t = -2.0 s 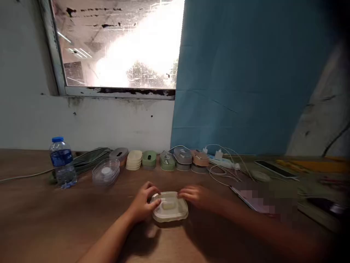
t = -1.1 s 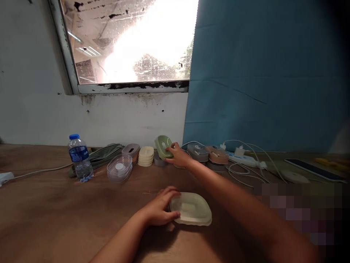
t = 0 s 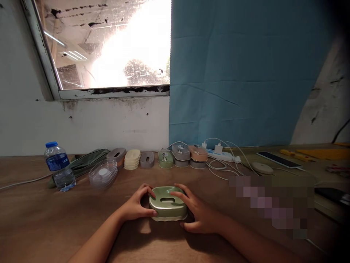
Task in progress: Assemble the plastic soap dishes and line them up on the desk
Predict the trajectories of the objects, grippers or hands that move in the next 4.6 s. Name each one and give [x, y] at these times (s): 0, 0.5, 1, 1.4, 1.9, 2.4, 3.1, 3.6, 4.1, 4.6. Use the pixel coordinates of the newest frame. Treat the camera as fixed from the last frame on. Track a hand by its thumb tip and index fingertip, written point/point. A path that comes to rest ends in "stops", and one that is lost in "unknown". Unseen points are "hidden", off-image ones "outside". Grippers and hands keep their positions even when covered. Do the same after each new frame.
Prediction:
green slotted soap dish body: [168, 202] [168, 204] [169, 205] [169, 205] [169, 205] [170, 206] [170, 207] [170, 206] [170, 196] [163, 153]
clear soap dish lid with sticker: [103, 172] [103, 172] [103, 172] [103, 172] [104, 173] [155, 183] [169, 200] [170, 200] [171, 191] [163, 149]
left hand: [157, 215]/[155, 198] [157, 220]/[154, 203] [128, 178]/[130, 171] [109, 175]/[110, 170] [113, 172]/[111, 169] [143, 179]/[138, 177] [159, 193]/[162, 185] [157, 226]/[162, 188] [152, 198]/[151, 182] [139, 185]/[139, 183]
right hand: [186, 226]/[171, 195] [187, 226]/[169, 199] [186, 226]/[168, 206] [185, 225]/[168, 206] [185, 226]/[168, 207] [186, 210]/[177, 195] [185, 220]/[171, 197] [188, 224]/[171, 198] [175, 213]/[170, 186] [161, 153]/[163, 147]

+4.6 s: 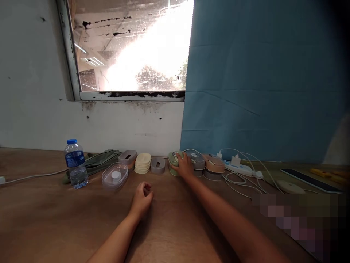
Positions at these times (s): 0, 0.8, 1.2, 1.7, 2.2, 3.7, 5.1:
gray slotted soap dish body: [158, 164] [157, 164] [162, 167] [192, 211] [190, 216] [196, 224] [191, 215]
cream soap dish base: [143, 159] [143, 159] [143, 159] [143, 159] [145, 158] [169, 197] [189, 231]
left hand: [151, 192]/[151, 189] [149, 192]/[151, 191] [147, 188]/[149, 186] [130, 180]/[131, 179] [148, 168]/[149, 162] [163, 210]/[157, 194] [174, 232]/[175, 202]
right hand: [174, 160]/[176, 153] [154, 170]/[156, 165] [157, 181]/[161, 173] [219, 237]/[199, 219] [216, 237]/[196, 220] [221, 249]/[204, 229] [207, 240]/[191, 209]

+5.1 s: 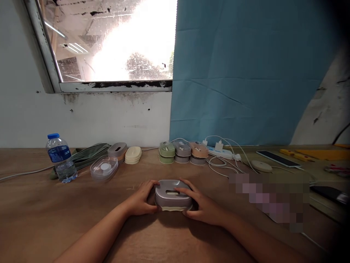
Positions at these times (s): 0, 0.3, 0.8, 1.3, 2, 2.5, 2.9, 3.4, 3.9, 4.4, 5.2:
gray slotted soap dish body: [173, 194] [174, 195] [172, 195] [171, 196] [169, 199] stops
cream soap dish base: [173, 208] [173, 210] [171, 210] [171, 211] [168, 214] [168, 216] [168, 216] hidden hidden hidden hidden
clear soap dish lid with sticker: [104, 167] [104, 167] [105, 166] [107, 164] [149, 178] [156, 178] [164, 174] [168, 193] [169, 195] stops
left hand: [159, 210]/[161, 185] [160, 213]/[162, 189] [108, 173]/[108, 171] [109, 167]/[109, 166] [141, 176]/[144, 184] [145, 175]/[148, 183] [148, 177]/[153, 176] [151, 177]/[157, 178] [157, 218]/[162, 184] [157, 220]/[161, 187] [154, 222]/[159, 185]
right hand: [187, 213]/[175, 189] [187, 214]/[175, 190] [187, 214]/[172, 194] [186, 219]/[169, 200] [183, 217]/[167, 202] [180, 226]/[168, 210] [187, 203]/[183, 180] [183, 206]/[175, 188] [187, 214]/[177, 193] [186, 212]/[176, 194] [246, 180]/[248, 179]

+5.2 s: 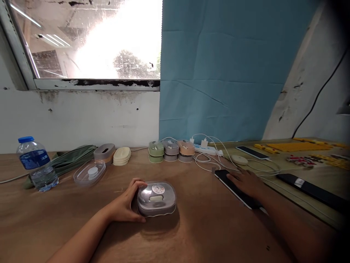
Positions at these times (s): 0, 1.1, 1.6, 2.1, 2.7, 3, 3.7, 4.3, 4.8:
gray slotted soap dish body: [156, 201] [150, 182] [143, 182] [143, 182] [139, 177] [139, 162] [141, 154] stops
clear soap dish lid with sticker: [156, 195] [150, 177] [143, 177] [143, 178] [138, 173] [139, 158] [141, 150] stops
cream soap dish base: [122, 153] [122, 153] [122, 153] [122, 153] [122, 153] [122, 153] [123, 153] [134, 155] [153, 195]
left hand: [142, 223]/[147, 185] [141, 194]/[144, 181] [137, 192]/[140, 179] [139, 198]/[139, 176] [138, 188]/[136, 171] [143, 171]/[138, 160] [142, 157]/[137, 149] [130, 163]/[130, 164] [131, 178]/[135, 174]
right hand: [226, 174]/[228, 173] [161, 189]/[160, 166] [154, 188]/[149, 170] [155, 188]/[150, 170] [157, 184]/[148, 175] [157, 184]/[150, 183] [157, 183]/[152, 183] [162, 174]/[159, 162] [160, 212]/[156, 209]

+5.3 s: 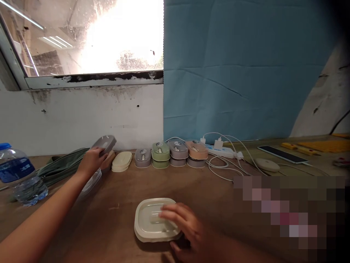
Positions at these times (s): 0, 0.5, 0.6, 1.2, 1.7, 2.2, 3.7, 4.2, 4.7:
cream soap dish base: [157, 218] [156, 241] [155, 243] [153, 247] [150, 248] hidden hidden hidden hidden
gray slotted soap dish body: [103, 145] [157, 213] [158, 215] [157, 217] [156, 217] [155, 220] [159, 225] [160, 226] [144, 199]
clear soap dish lid with sticker: [92, 180] [92, 180] [92, 180] [84, 182] [75, 175] [154, 209] [159, 216] [159, 217] [144, 192]
left hand: [109, 153]/[107, 153] [136, 233]/[147, 222] [138, 236]/[150, 222] [81, 195]/[84, 193] [80, 179]/[78, 176] [134, 194]/[137, 195] [141, 255]/[144, 197] [141, 257]/[149, 208] [133, 224]/[134, 189]
right hand: [176, 241]/[160, 218] [178, 238]/[164, 211] [179, 239]/[165, 220] [179, 238]/[164, 227] [179, 238]/[162, 212] [174, 233]/[167, 204] [183, 245]/[171, 207] [183, 247]/[168, 207] [177, 238]/[173, 185]

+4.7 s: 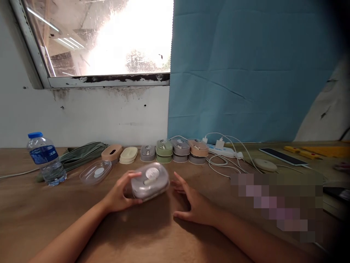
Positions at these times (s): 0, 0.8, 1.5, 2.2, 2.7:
gray slotted soap dish body: [150, 184] [149, 147] stops
clear soap dish lid with sticker: [150, 178] [149, 143] stops
cream soap dish base: [129, 154] [129, 154] [127, 145] [160, 205] [162, 202]
peach slotted soap dish body: [112, 153] [112, 153] [112, 153] [112, 153] [115, 143]
left hand: [141, 202]/[142, 175] [156, 153]/[144, 143] [131, 154]/[129, 153] [134, 167]/[136, 168] [118, 149]/[117, 148]
right hand: [177, 216]/[175, 174] [178, 213]/[170, 197] [178, 212]/[169, 194] [180, 221]/[172, 219] [181, 217]/[172, 212]

